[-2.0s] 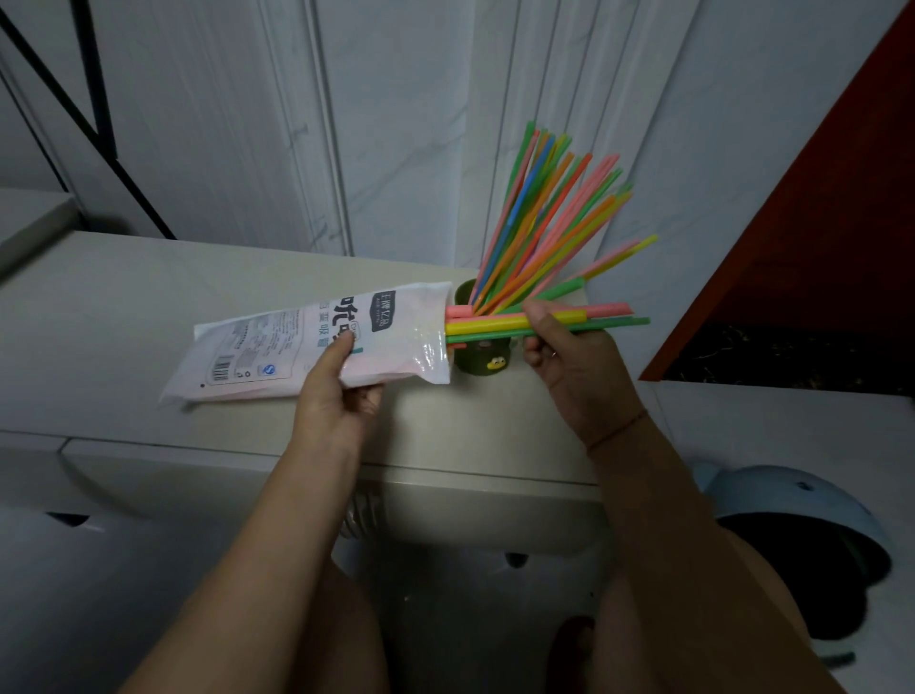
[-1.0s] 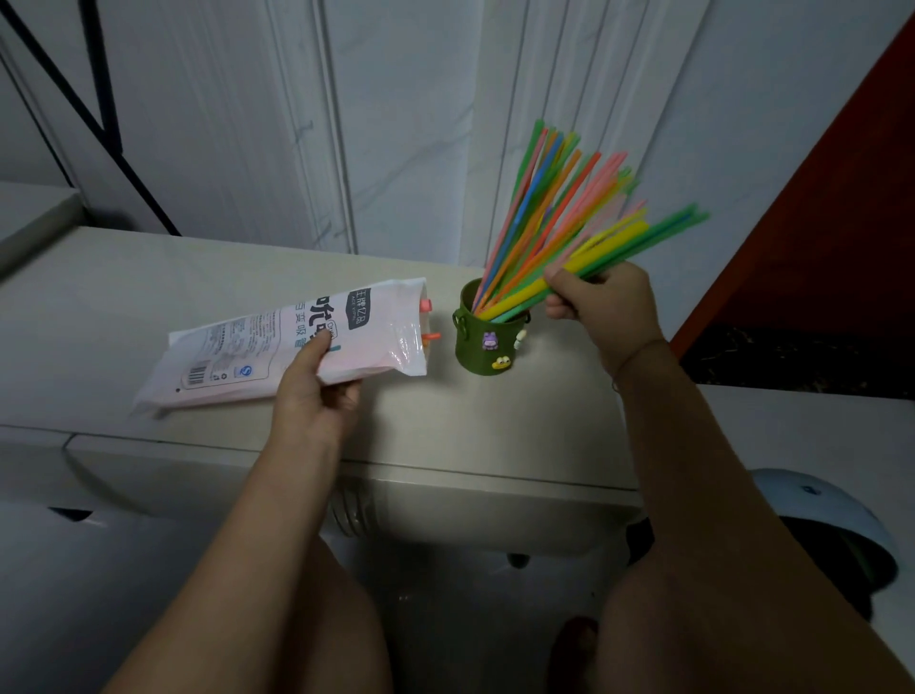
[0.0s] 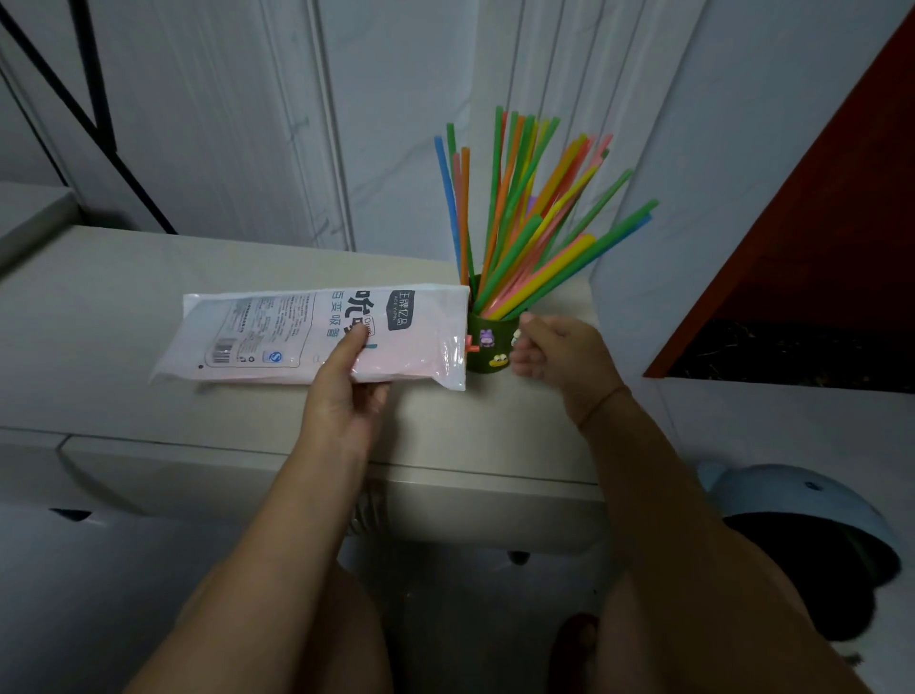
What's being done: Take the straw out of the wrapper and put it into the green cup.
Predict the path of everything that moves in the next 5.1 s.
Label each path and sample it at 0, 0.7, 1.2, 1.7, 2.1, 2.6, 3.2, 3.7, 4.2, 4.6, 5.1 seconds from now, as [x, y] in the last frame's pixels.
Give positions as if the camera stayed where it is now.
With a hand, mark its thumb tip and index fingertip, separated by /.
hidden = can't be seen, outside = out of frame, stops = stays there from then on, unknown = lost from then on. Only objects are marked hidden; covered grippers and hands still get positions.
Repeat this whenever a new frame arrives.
white plastic straw wrapper: [317, 336] [290, 308] [305, 342] [296, 276] [313, 330] [301, 353] [295, 359] [329, 357] [293, 357] [311, 349] [319, 346]
bunch of pink straws: hidden [482, 380] [486, 351] [486, 375] [487, 393] [471, 354] [469, 340] [536, 334] [616, 272] [558, 276] [538, 281]
left hand: [377, 327]/[361, 311] [370, 324]/[349, 305] [363, 333]/[347, 319] [408, 330]/[385, 297] [375, 341]/[359, 321] [352, 344]/[341, 337] [345, 348]/[332, 340] [368, 351]/[360, 340] [342, 345]/[332, 337] [352, 340]/[345, 328] [366, 340]/[354, 323]
right hand: [521, 314]/[514, 334] [481, 357]/[462, 361] [524, 339]/[507, 341] [495, 358]/[464, 353] [484, 341]/[461, 331] [525, 335]/[516, 337] [562, 319]/[551, 323] [538, 317]/[527, 318] [589, 260]/[582, 263] [516, 290]/[516, 302] [527, 292]/[525, 302]

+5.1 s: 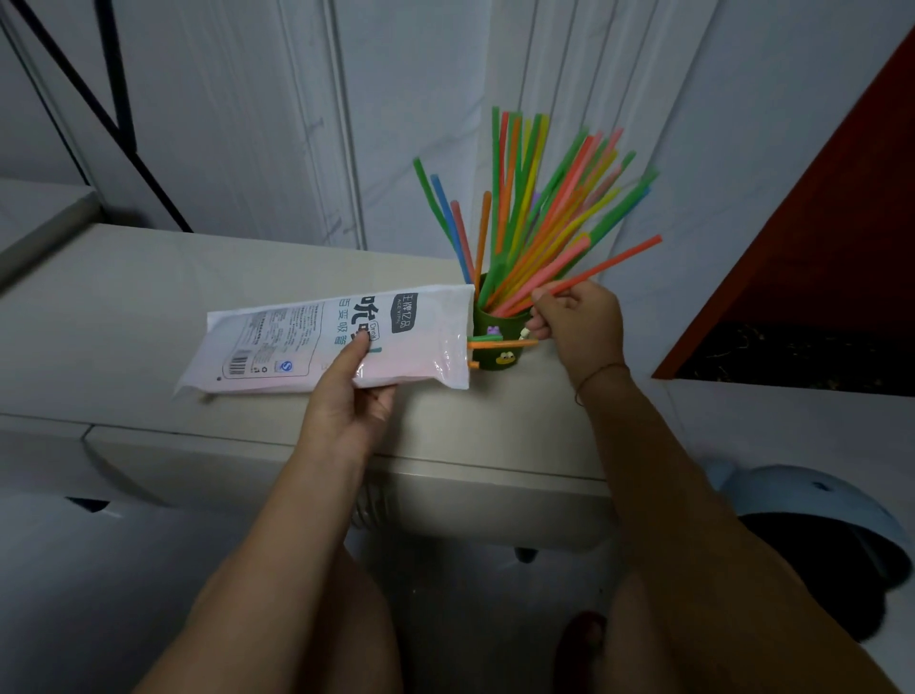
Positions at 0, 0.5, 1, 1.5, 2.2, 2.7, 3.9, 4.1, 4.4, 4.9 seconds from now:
white plastic straw wrapper: [335, 341] [326, 324] [327, 310] [313, 346] [320, 366] [344, 368] [278, 372] [283, 369] [293, 366] [309, 359]
bunch of orange and green straws: [492, 342] [519, 391] [509, 393] [498, 395] [518, 358] [557, 354] [679, 245] [669, 231] [583, 255] [576, 259]
left hand: [380, 335]/[368, 319] [406, 347]/[388, 321] [416, 366]/[396, 333] [386, 360]/[379, 348] [373, 359]/[363, 349] [399, 368]/[384, 355] [338, 356]/[324, 351] [344, 355]/[329, 350] [351, 351]/[338, 345] [365, 348]/[352, 339]
right hand: [538, 290]/[536, 299] [523, 356]/[487, 355] [496, 372]/[473, 365] [498, 375]/[490, 379] [536, 344]/[530, 345] [525, 339]/[509, 342] [638, 233]/[627, 245] [621, 228]/[606, 250] [533, 268]/[533, 282] [549, 271]/[559, 290]

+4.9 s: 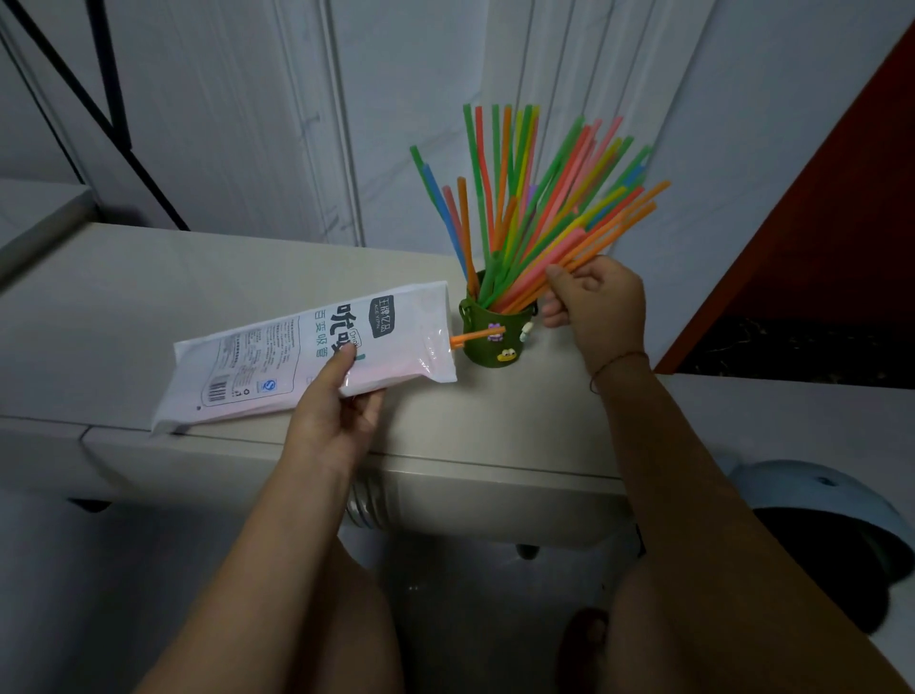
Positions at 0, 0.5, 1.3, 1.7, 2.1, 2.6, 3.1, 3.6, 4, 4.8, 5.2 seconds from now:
white plastic straw wrapper: [309, 356] [305, 325] [291, 345] [320, 351] [342, 361] [306, 363] [312, 362] [318, 354] [303, 305] [337, 316] [316, 280]
bunch of orange straws: [470, 338] [510, 406] [506, 379] [540, 361] [572, 347] [654, 242] [586, 261] [577, 265] stops
left hand: [365, 345]/[353, 336] [390, 353]/[368, 332] [367, 349]/[363, 342] [383, 352]/[368, 337] [405, 363]/[388, 348] [366, 354]/[354, 345] [371, 354]/[357, 344] [377, 349]/[362, 334] [425, 367]/[399, 328] [417, 392]/[400, 376] [413, 382]/[399, 353]
right hand: [551, 266]/[561, 285] [506, 360]/[471, 363] [537, 360]/[531, 363] [540, 342]/[526, 341] [534, 329]/[520, 332] [618, 232]/[610, 241] [541, 278]/[541, 288] [546, 297]/[542, 310] [482, 379]/[459, 371] [488, 367]/[462, 357] [481, 364]/[458, 359]

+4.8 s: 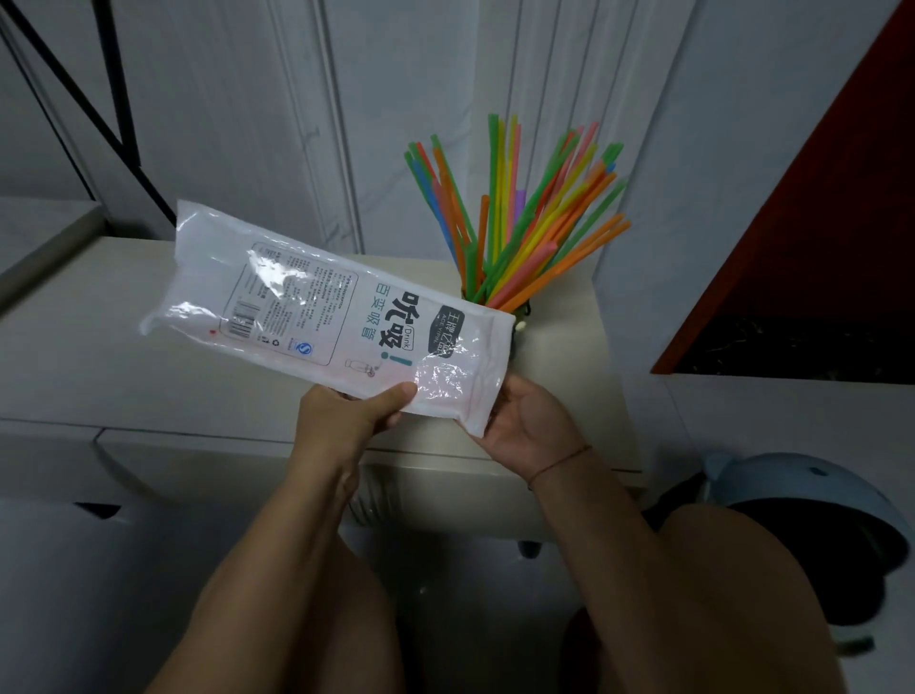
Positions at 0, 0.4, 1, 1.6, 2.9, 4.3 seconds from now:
white plastic straw wrapper: [335, 318] [315, 284] [311, 320] [301, 360] [361, 354] [308, 359]
bunch of purple and pink straws: hidden hidden [477, 370] [477, 352] [506, 340] [628, 243]
left hand: [412, 389]/[396, 374] [408, 379]/[395, 352] [384, 362]/[370, 362] [356, 373]/[345, 372] [398, 368]/[391, 363] [356, 364]/[346, 361]
right hand: [481, 365]/[456, 357] [474, 362]/[452, 358] [482, 363]/[471, 358] [549, 344]/[539, 344] [503, 335]/[486, 333] [628, 220]/[620, 252]

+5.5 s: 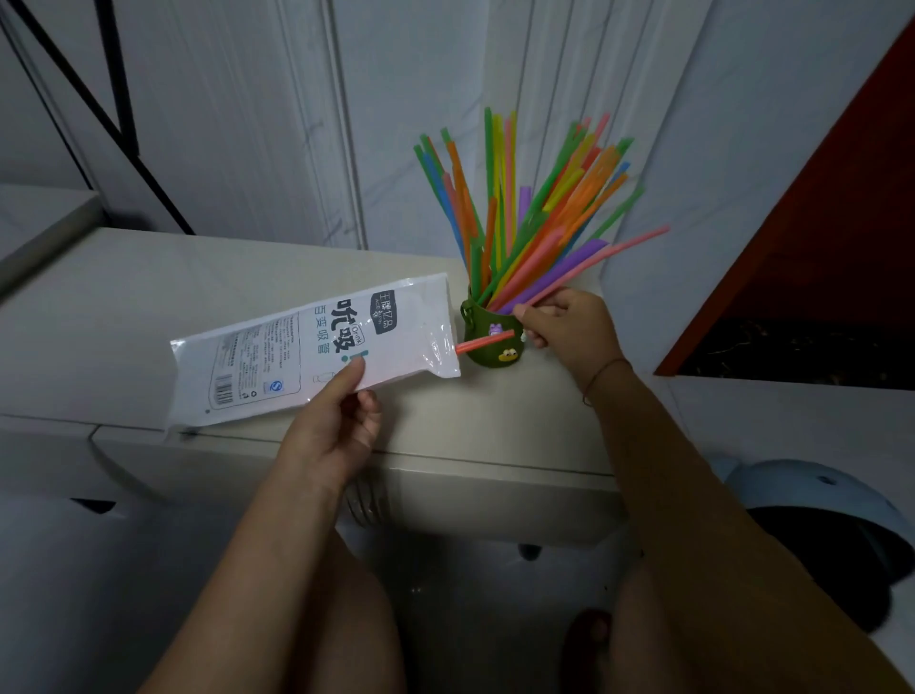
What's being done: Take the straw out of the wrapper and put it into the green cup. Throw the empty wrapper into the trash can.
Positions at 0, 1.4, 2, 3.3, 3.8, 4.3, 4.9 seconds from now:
white plastic straw wrapper: [315, 352] [328, 351] [325, 360] [333, 361] [397, 350] [448, 395] [456, 460]
bunch of coral-red straws: [479, 343] [604, 320] [642, 248] [573, 243] [578, 246] hidden hidden
left hand: [370, 361]/[356, 351] [397, 371]/[388, 377] [392, 375]/[380, 367] [398, 377]/[384, 369] [397, 367]/[401, 358] [395, 371]/[419, 378] [383, 401]/[401, 382]
right hand: [518, 306]/[523, 310] [603, 305]/[591, 307] [642, 229]/[633, 233] [554, 276]/[548, 275] [534, 318]/[498, 344] [485, 358]/[463, 355] [487, 364]/[463, 363]

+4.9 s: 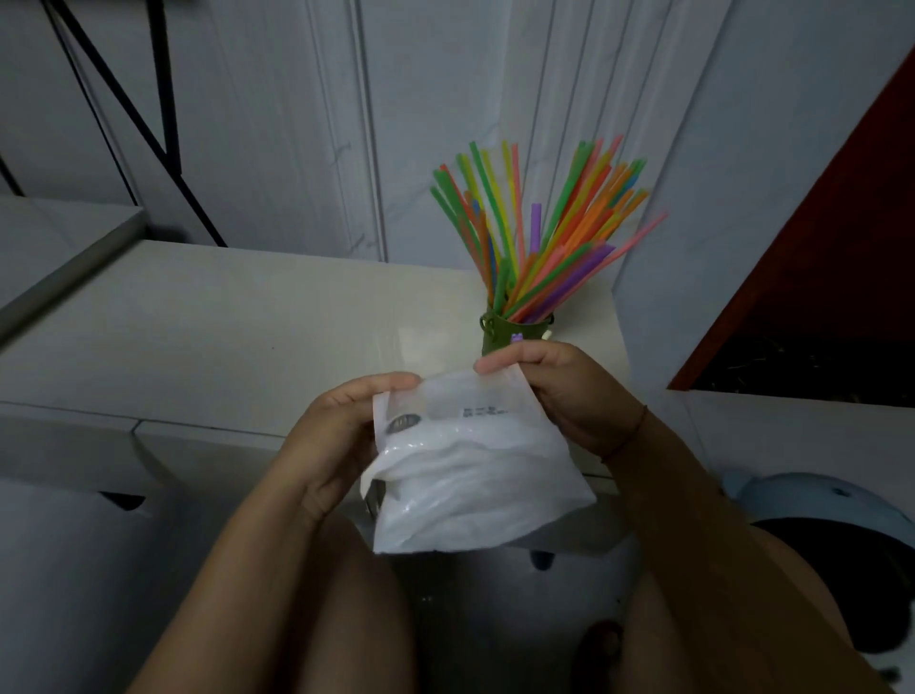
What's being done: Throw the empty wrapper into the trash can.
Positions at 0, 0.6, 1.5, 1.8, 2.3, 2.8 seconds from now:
white plastic straw wrapper: [469, 461] [453, 396] [789, 434] outside [874, 629] [834, 585]
left hand: [401, 404]/[418, 387] [439, 406]/[439, 391] [740, 431]/[730, 435] [858, 492]/[836, 490] [845, 536]/[817, 531] [808, 515]/[794, 512]
right hand: [499, 371]/[477, 369] [494, 385]/[479, 380] [836, 457]/[816, 444] outside outside/[904, 653] [837, 587]/[852, 615]

